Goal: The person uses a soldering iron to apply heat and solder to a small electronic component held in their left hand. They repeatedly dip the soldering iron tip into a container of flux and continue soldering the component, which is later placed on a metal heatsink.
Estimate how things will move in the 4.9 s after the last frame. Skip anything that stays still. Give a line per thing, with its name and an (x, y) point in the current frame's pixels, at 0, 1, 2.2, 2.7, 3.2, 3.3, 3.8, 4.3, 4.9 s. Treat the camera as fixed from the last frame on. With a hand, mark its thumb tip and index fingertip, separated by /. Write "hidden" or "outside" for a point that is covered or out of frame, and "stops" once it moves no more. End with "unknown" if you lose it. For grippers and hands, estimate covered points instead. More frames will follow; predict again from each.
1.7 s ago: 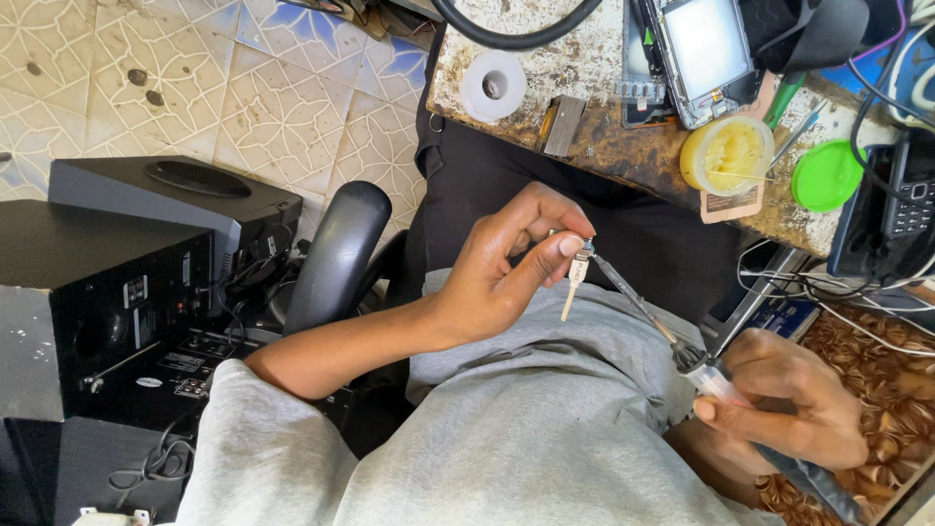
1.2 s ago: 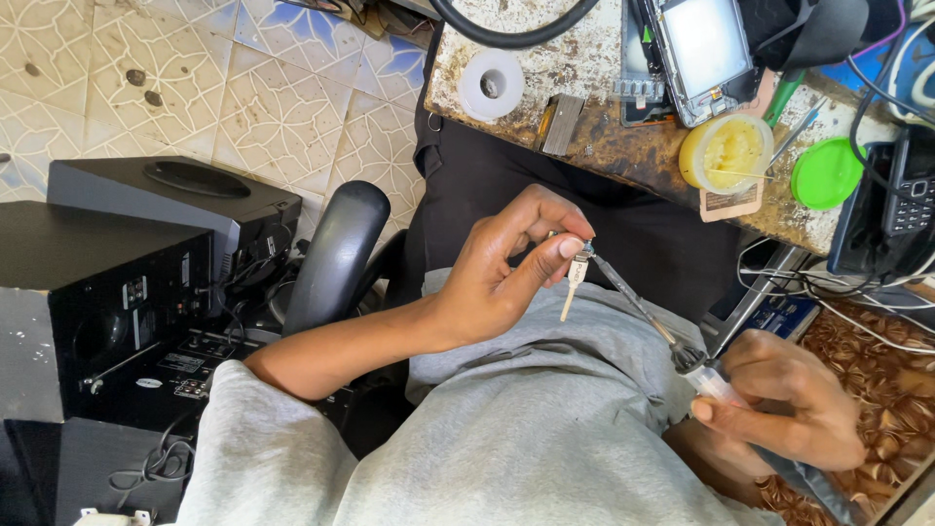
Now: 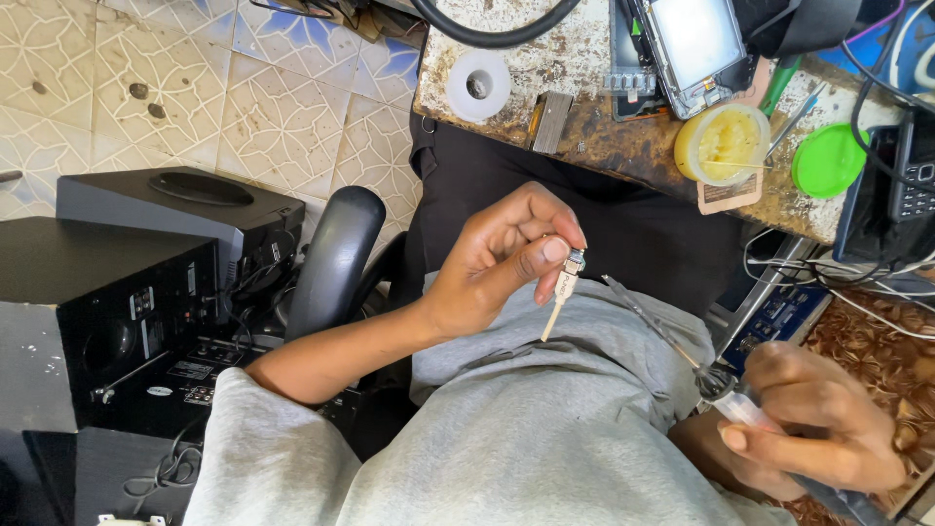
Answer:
soldering iron: (729, 397) (730, 397) (721, 405) (720, 405) (838, 377) (839, 351) (790, 316) (786, 319) (802, 344)
small circuit board with white USB plug: (568, 272) (567, 272) (570, 295) (570, 297) (573, 300) (565, 303) stops
left hand: (560, 246)/(572, 245) (558, 244)/(570, 243) (559, 283)/(574, 272) (561, 285)/(575, 274) (566, 289)/(585, 249) (555, 284)/(588, 248) (568, 284)/(600, 260) (571, 287)/(605, 267) (566, 280)/(601, 258)
right hand: (709, 433)/(733, 430) (717, 429)/(730, 429) (711, 427)/(726, 439) (707, 435)/(724, 439) (786, 329)/(881, 410) (882, 377)/(872, 376) (861, 317)/(830, 306) (849, 319)/(830, 316) (879, 357)/(845, 341)

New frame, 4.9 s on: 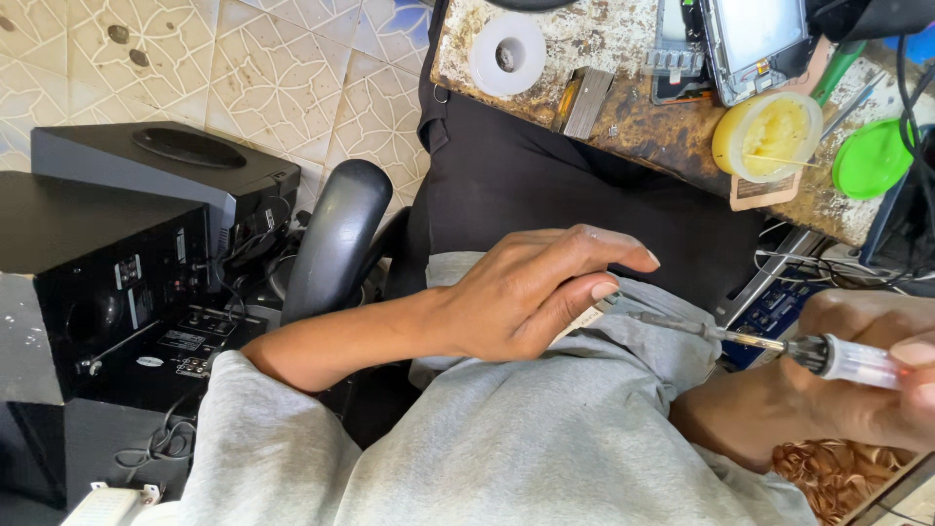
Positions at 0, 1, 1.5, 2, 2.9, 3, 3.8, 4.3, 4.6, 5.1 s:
soldering iron: (839, 358) (783, 404) (783, 408) (783, 412) (791, 413) (790, 412) (794, 409) stops
left hand: (604, 285)/(643, 262) (604, 274)/(640, 245) (605, 273)/(639, 242) (606, 276)/(641, 241) (607, 279)/(643, 251) (609, 280)/(645, 252) (610, 282)/(643, 260) stops
right hand: (926, 380)/(887, 359) (849, 451)/(840, 441) (843, 458)/(830, 446) (835, 463)/(840, 458) (845, 466)/(843, 452) (848, 461)/(840, 452) (869, 461)/(847, 444) (890, 463)/(850, 439) (879, 462)/(854, 438) (886, 466)/(854, 435)

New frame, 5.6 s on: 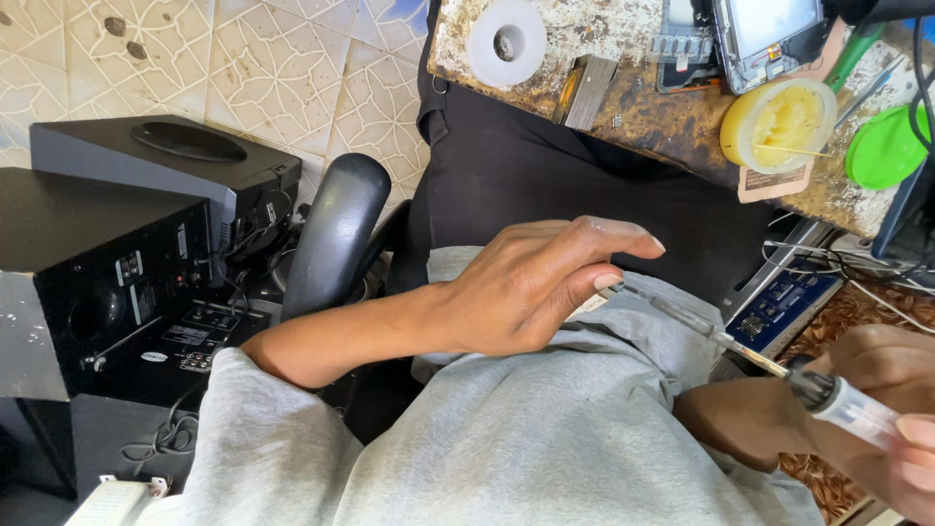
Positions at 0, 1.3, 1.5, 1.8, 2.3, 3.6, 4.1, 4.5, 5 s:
soldering iron: (839, 403) (825, 245) (739, 210) (791, 165) (755, 165) (760, 164) (770, 203) (758, 202) (711, 207)
small circuit board with white USB plug: (600, 297) (629, 202) (627, 181) (623, 125) (590, 108) (599, 95) stops
white solder wire spool: (507, 42) (507, 42) (507, 42) (507, 42) (507, 42) (507, 42) (508, 49) (578, 193) (569, 191)
rectangular metal heatsink: (587, 92) (587, 92) (587, 92) (603, 55) (609, 42) (621, 38) stops
left hand: (607, 276)/(647, 248) (610, 202)/(599, 196) (611, 186)/(607, 174) (608, 133)/(606, 124) (579, 119)/(573, 102) (591, 136)/(606, 112) (529, 55)/(502, 9) (616, 205)/(605, 161) (633, 193)/(605, 162)
right hand: outside/(879, 420) (751, 341)/(784, 281) (659, 228)/(679, 219) (704, 193)/(731, 175) (687, 191)/(706, 173) (678, 197)/(710, 173) (698, 254)/(738, 214) (657, 232)/(709, 207) (639, 215)/(665, 218)

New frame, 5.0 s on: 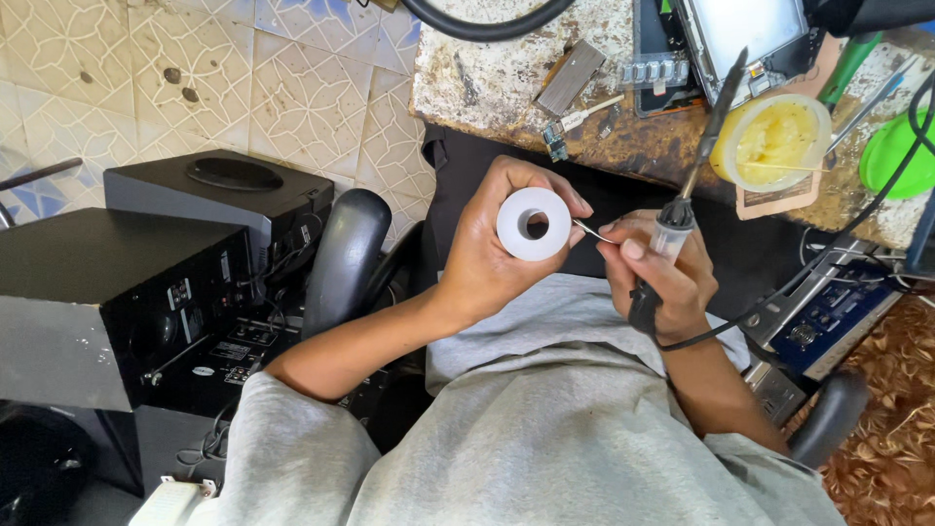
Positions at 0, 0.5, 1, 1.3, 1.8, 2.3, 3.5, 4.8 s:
soldering iron: (671, 235) (697, 229) (732, 241) (742, 218) (733, 233) (691, 204) (670, 202) (668, 199)
white solder wire spool: (533, 224) (520, 199) (493, 159) (505, 171) (514, 175) stops
left hand: (585, 228)/(554, 199) (571, 202)/(547, 177) (517, 154)/(509, 134) (526, 153)/(521, 145) (528, 151)/(531, 146) (525, 151)/(535, 147) stops
right hand: (603, 244)/(625, 248) (624, 238)/(650, 245) (738, 276)/(740, 261) (726, 248)/(775, 235) (765, 233)/(792, 239) (720, 214)/(733, 209) (689, 215)/(707, 205) (687, 212)/(706, 203)

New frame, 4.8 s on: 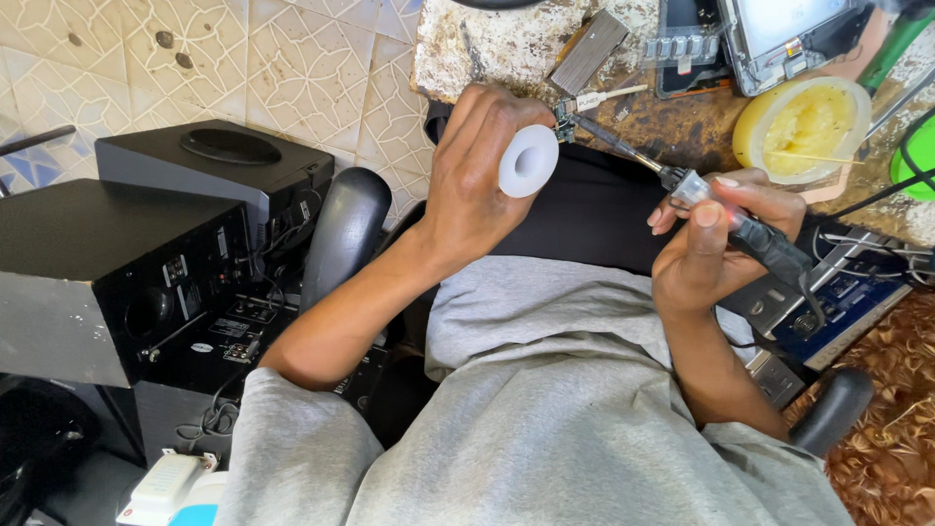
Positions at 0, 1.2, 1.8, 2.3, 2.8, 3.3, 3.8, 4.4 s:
soldering iron: (688, 190) (686, 189) (690, 188) (695, 216) (670, 228) (661, 223) stops
right hand: (709, 206)/(729, 195) (707, 206)/(725, 193) (713, 204)/(731, 195) (700, 242)/(724, 225) (665, 258)/(657, 255) (658, 246)/(646, 252) (655, 250)/(644, 248) (657, 244)/(649, 244)

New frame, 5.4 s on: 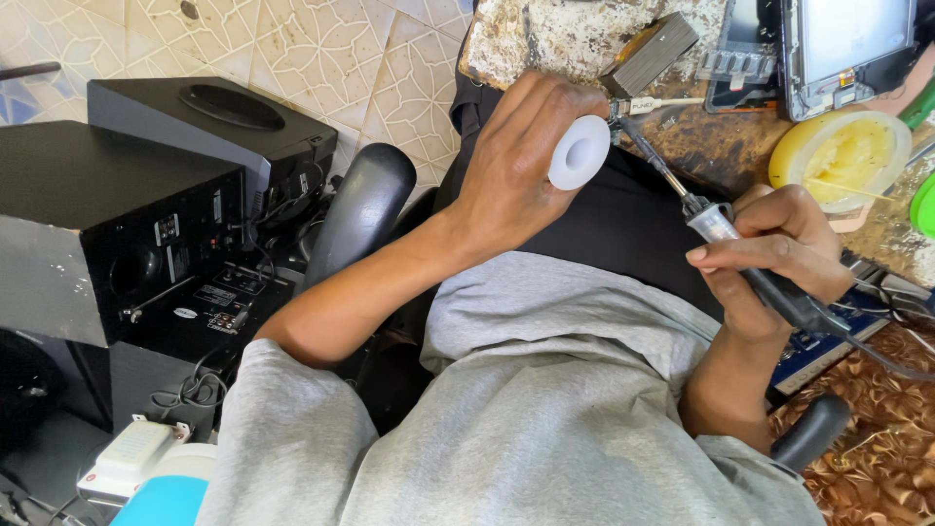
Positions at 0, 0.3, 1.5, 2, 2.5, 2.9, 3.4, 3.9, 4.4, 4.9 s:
soldering iron: (711, 224) (713, 224) (809, 261) (817, 185) (753, 124) (748, 133) (736, 136) (730, 136) (729, 139) (732, 124)
small circuit board with white USB plug: (627, 108) (627, 108) (627, 108) (627, 108) (637, 115) (637, 124) stops
white solder wire spool: (579, 153) (577, 152) (557, 45) stops
left hand: (594, 130)/(603, 112) (595, 130)/(603, 112) (578, 62)/outside (633, 169)/(627, 206) (635, 155)/(643, 167) (635, 164)/(646, 184) (636, 161)/(648, 181) (630, 165)/(641, 176) (631, 164)/(620, 172) (631, 147)/(636, 128)
right hand: (708, 256)/(699, 251) (709, 254)/(701, 250) (805, 296)/(821, 287) (745, 211)/(747, 173) (677, 140)/(693, 130) (670, 144)/(687, 148) (669, 152)/(678, 149) (658, 144)/(673, 151) (660, 151)/(669, 149) (657, 152)/(674, 135)

